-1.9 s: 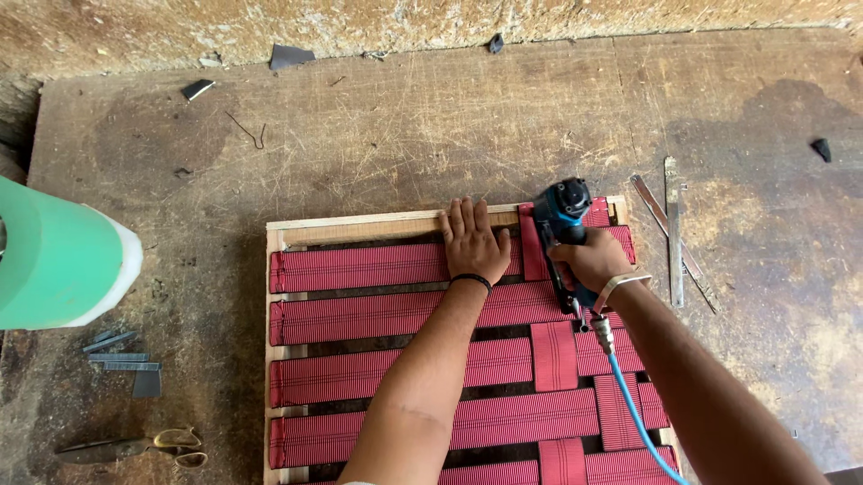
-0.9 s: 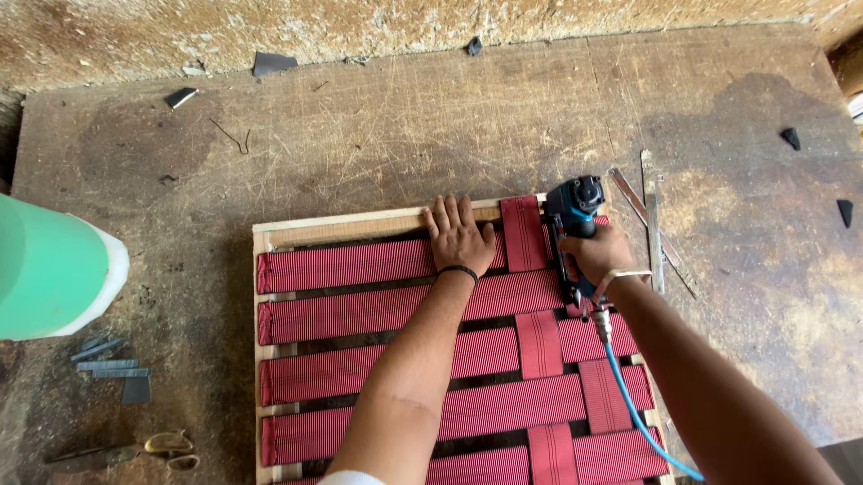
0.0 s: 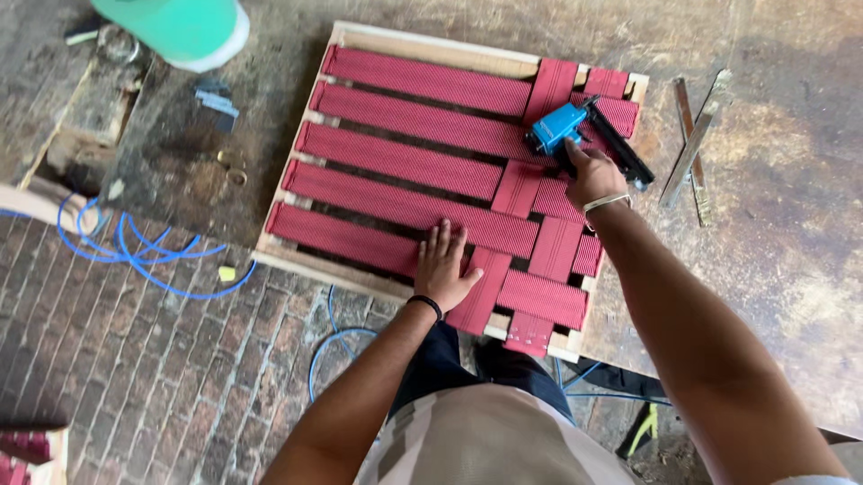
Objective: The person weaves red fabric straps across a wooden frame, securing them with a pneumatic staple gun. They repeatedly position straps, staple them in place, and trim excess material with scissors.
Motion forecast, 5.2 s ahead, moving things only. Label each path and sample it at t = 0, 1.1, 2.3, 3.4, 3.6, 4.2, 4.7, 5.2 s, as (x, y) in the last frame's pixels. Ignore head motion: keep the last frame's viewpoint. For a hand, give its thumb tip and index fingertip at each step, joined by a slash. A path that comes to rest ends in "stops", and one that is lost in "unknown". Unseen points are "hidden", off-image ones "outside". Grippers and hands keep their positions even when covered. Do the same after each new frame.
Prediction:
blue pneumatic staple gun: (577, 137) (595, 157) (595, 157) (595, 157) (595, 157) (595, 157) (604, 128) (536, 403)
long red webbing strap: (480, 290) (505, 322) (513, 305) (479, 344) (480, 339) (498, 315) (508, 309) (508, 318)
left hand: (478, 269)/(458, 224) (531, 250)/(542, 268) (539, 241)/(542, 260) (481, 357)/(486, 380) (479, 349)/(483, 370) (498, 334)/(496, 325) (502, 333)/(504, 330) (503, 341)/(497, 343)
right hand: (565, 170)/(571, 129) (497, 342)/(491, 345) (513, 342)/(546, 268) (506, 337)/(533, 259) (507, 339)/(532, 259) (519, 323)/(545, 263) (586, 163)/(625, 125) (511, 410)/(519, 423)

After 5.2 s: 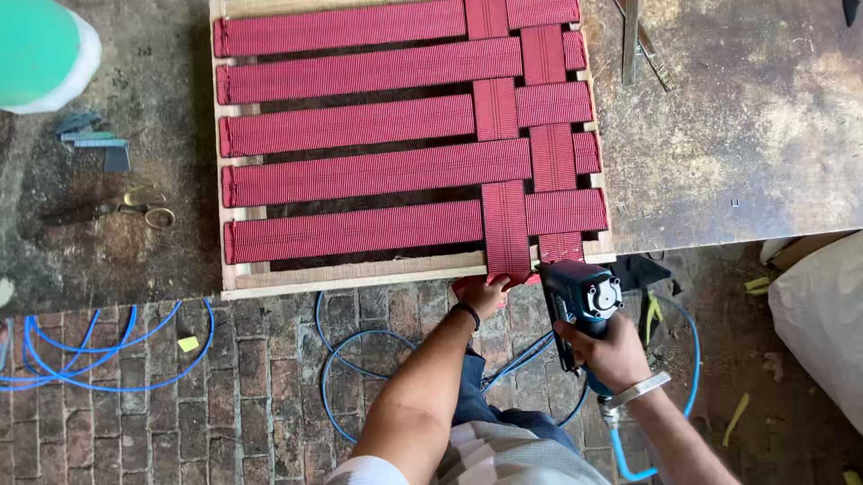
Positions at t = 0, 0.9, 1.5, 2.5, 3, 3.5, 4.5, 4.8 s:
blue pneumatic staple gun: (584, 313) (559, 312) (539, 298) (574, 305) (618, 300) (586, 166) (520, 75) (516, 75)
long red webbing strap: (507, 259) (519, 255) (519, 245) (523, 256) (506, 258) stops
left hand: (510, 283)/(503, 288) (519, 275)/(520, 281) (518, 273)/(523, 280) (520, 274)/(521, 274) (512, 269)/(504, 258) (511, 229)/(506, 213) (554, 226)/(500, 171) (523, 236)/(503, 196)
right hand: (563, 332)/(576, 341) (541, 329)/(553, 339) (521, 316)/(539, 327) (554, 320)/(555, 317) (600, 318)/(605, 302) (590, 201)/(590, 147) (528, 115)/(499, 75) (524, 108)/(502, 75)

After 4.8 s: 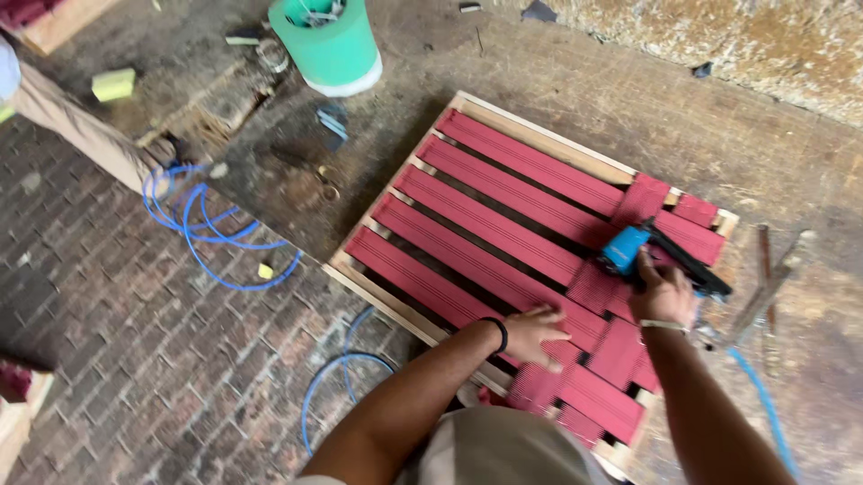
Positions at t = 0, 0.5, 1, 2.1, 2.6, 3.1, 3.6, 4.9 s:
large brass-handled scissors: (310, 167) (310, 167) (280, 95) (626, 386) (654, 481) outside (617, 480) (588, 458)
long red webbing strap: (531, 391) (531, 391) (531, 391) (531, 391) (531, 391) (507, 385) (502, 406) (503, 410)
left hand: (558, 376)/(568, 334) (348, 156)/(332, 150) (342, 165)/(317, 163) (593, 382)/(599, 381) (598, 458)/(597, 440) (536, 409)/(530, 399) (531, 425)/(526, 412) (526, 419)/(524, 421)
right hand: (637, 286)/(639, 250) (561, 287)/(596, 268) (553, 289)/(593, 276) (569, 422)/(555, 394) outside outside outside outside

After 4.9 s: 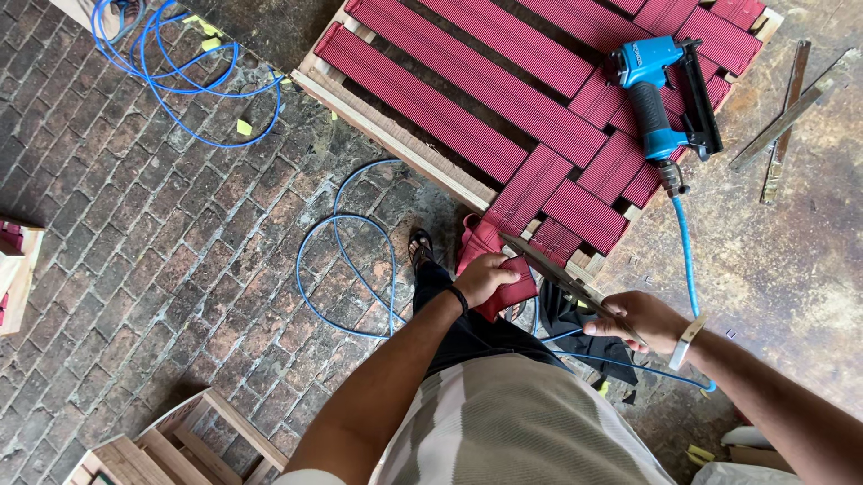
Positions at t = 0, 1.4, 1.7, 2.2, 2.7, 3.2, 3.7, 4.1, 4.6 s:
large brass-handled scissors: (573, 287) (561, 267) (554, 265) (531, 258) (542, 196) (541, 75) (555, 87) stops
long red webbing strap: (492, 263) (478, 255) (473, 257) (472, 267) (427, 257) (280, 49) outside (289, 39) (387, 53)
left hand: (517, 274)/(516, 278) (483, 244)/(482, 239) (482, 248)/(483, 242) (477, 252)/(476, 249) (408, 221)/(411, 223) outside outside outside outside
right hand: (587, 329)/(604, 336) (576, 297)/(584, 306) (570, 304)/(589, 311) (546, 294)/(562, 300) (546, 230)/(556, 241) (518, 113)/(537, 91) (344, 17)/(359, 15) outside (479, 25)/outside

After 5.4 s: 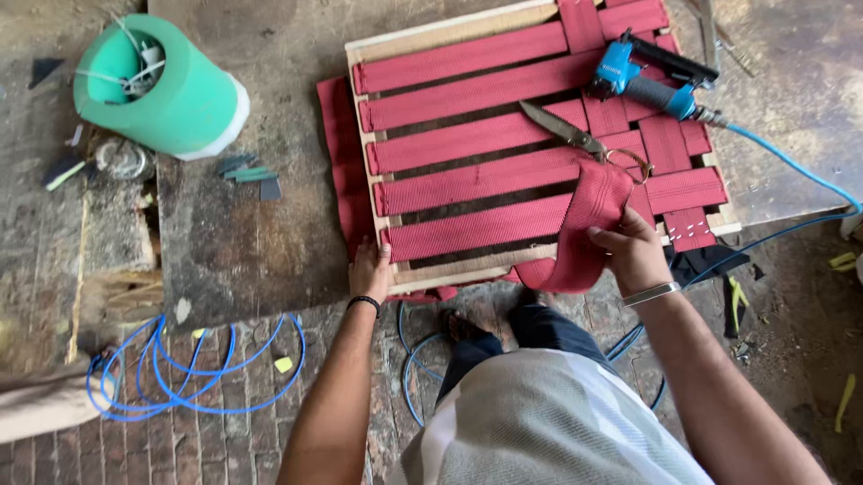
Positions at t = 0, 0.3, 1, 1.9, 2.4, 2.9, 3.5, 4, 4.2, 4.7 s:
long red webbing strap: (539, 275) (511, 293) (688, 273) (766, 308) (754, 304) (792, 293) (670, 327) (625, 323) (627, 353) (597, 334)
left hand: (388, 243)/(374, 232) (405, 312)/(383, 300) (569, 314)/(563, 312) (672, 317)/(650, 303) (749, 308)/(730, 261) (641, 357)/(615, 341) (642, 397)/(619, 369) (571, 353)/(552, 338) (617, 382)/(604, 363) (535, 335)/(546, 319)
right hand: (596, 234)/(597, 214) (626, 244)/(625, 232) outside/(852, 225) outside (718, 321)/(697, 303) outside (735, 291)/(732, 275) (676, 332)/(669, 308) (635, 371)/(629, 326) (632, 309)/(614, 308)

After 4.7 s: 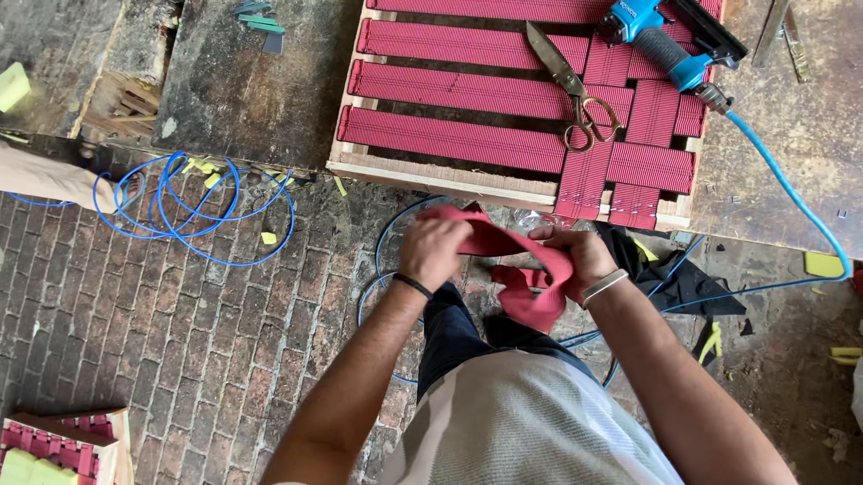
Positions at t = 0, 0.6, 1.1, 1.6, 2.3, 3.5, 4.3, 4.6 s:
long red webbing strap: (512, 253) (472, 251) (444, 217) (441, 255) (435, 263) (411, 248) (490, 227) (516, 233)
left hand: (456, 239)/(468, 224) (399, 241)/(408, 206) (434, 255)/(448, 221) (427, 254)/(412, 219) (335, 254)/(340, 245) (329, 200)/(324, 192) (498, 234)/(500, 231) (513, 210)/(501, 175)
right hand: (553, 239)/(537, 234) (534, 263)/(529, 272) (447, 240)/(456, 214) (442, 270)/(448, 262) (526, 273)/(518, 257) (485, 297)/(508, 297) (513, 190)/(505, 185) (532, 197)/(532, 216)

